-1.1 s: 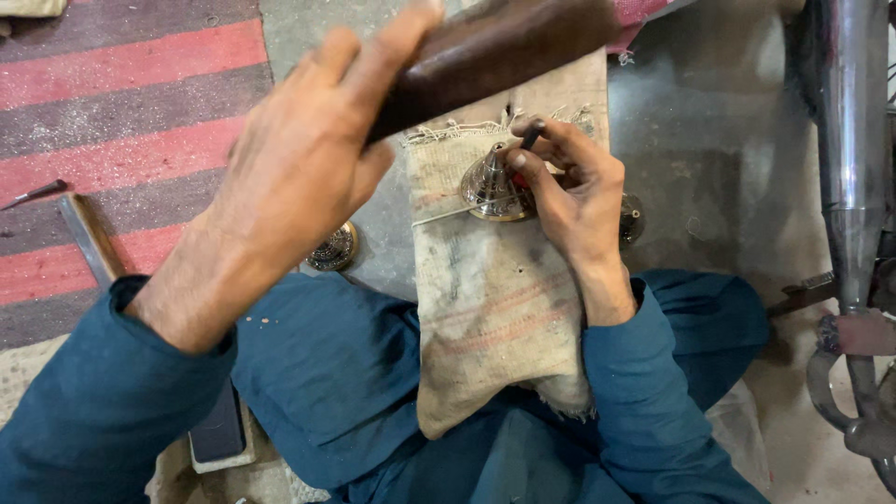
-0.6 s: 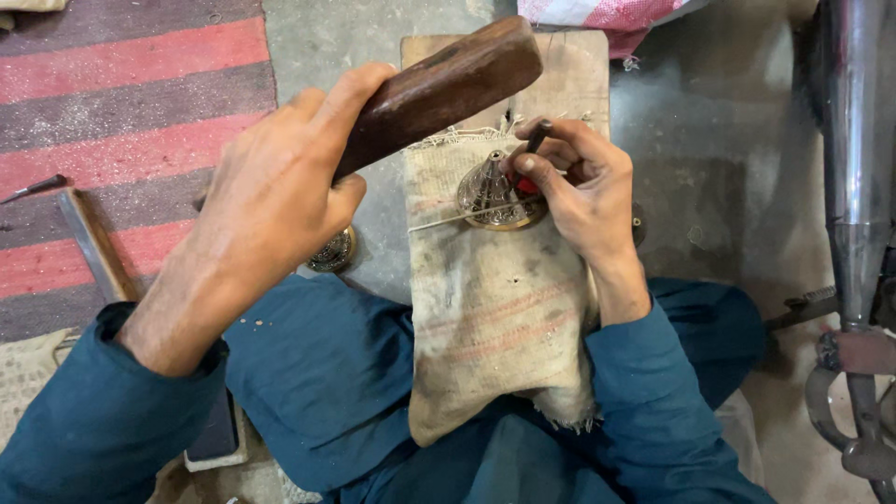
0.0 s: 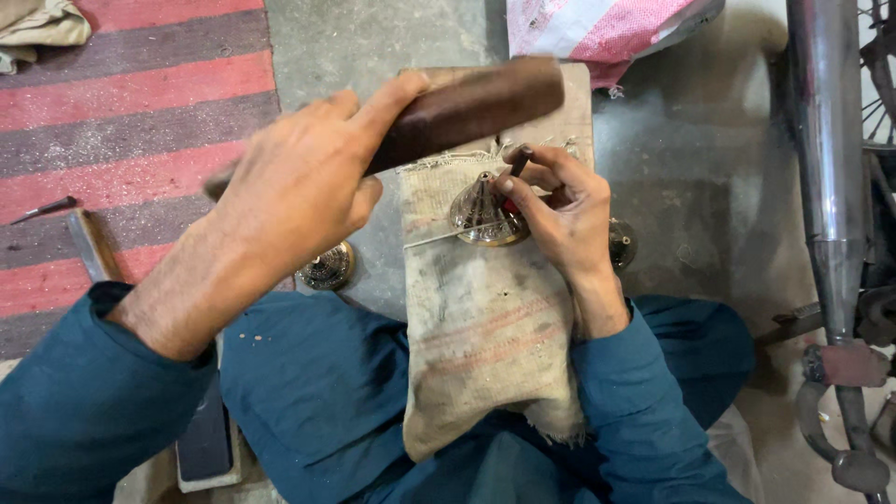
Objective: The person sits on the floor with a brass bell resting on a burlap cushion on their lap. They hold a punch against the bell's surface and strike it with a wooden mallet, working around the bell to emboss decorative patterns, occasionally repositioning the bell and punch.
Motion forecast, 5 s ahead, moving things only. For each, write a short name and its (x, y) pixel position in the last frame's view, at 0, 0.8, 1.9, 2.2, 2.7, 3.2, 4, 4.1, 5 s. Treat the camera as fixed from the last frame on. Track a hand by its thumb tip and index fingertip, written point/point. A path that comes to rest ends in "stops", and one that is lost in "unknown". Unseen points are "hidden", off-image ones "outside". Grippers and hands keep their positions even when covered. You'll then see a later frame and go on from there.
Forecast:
dark wooden mallet stick: (392, 134) (403, 124) (369, 123) (351, 122) (400, 124) (394, 116) (393, 103) (410, 99) (412, 88)
left hand: (357, 167)/(411, 80) (367, 152)/(412, 68) (357, 133)/(425, 70) (342, 124)/(420, 73) (364, 170)/(400, 76) (360, 144)/(423, 72) (368, 127)/(427, 62) (376, 134)/(428, 60) (376, 122)/(458, 42)

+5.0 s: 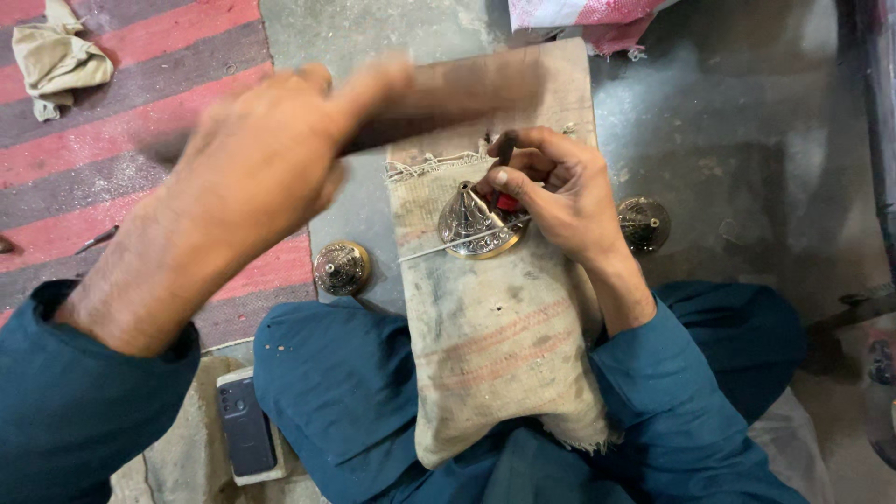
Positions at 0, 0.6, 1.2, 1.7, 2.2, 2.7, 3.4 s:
dark wooden mallet stick: (350, 115) (333, 258) (355, 342) (355, 342) (358, 339) (331, 264) (318, 211)
small dark metal punch: (498, 158) (598, 120) (619, 162) (602, 161) (493, 185) (487, 192) (486, 192)
conical engraved brass bell: (479, 223) (479, 223) (487, 192) (483, 216) (475, 220) stops
left hand: (335, 147)/(402, 51) (334, 288)/(338, 220) (544, 232)/(491, 140) (493, 265)/(487, 151) (391, 355)/(374, 290) (354, 294)/(332, 223) (312, 222)/(333, 146)
right hand: (498, 174)/(495, 149) (597, 122)/(598, 103) (614, 149)/(623, 130) (600, 160)/(621, 117) (487, 191)/(484, 159) (482, 195)/(484, 163) (475, 198)/(484, 165)

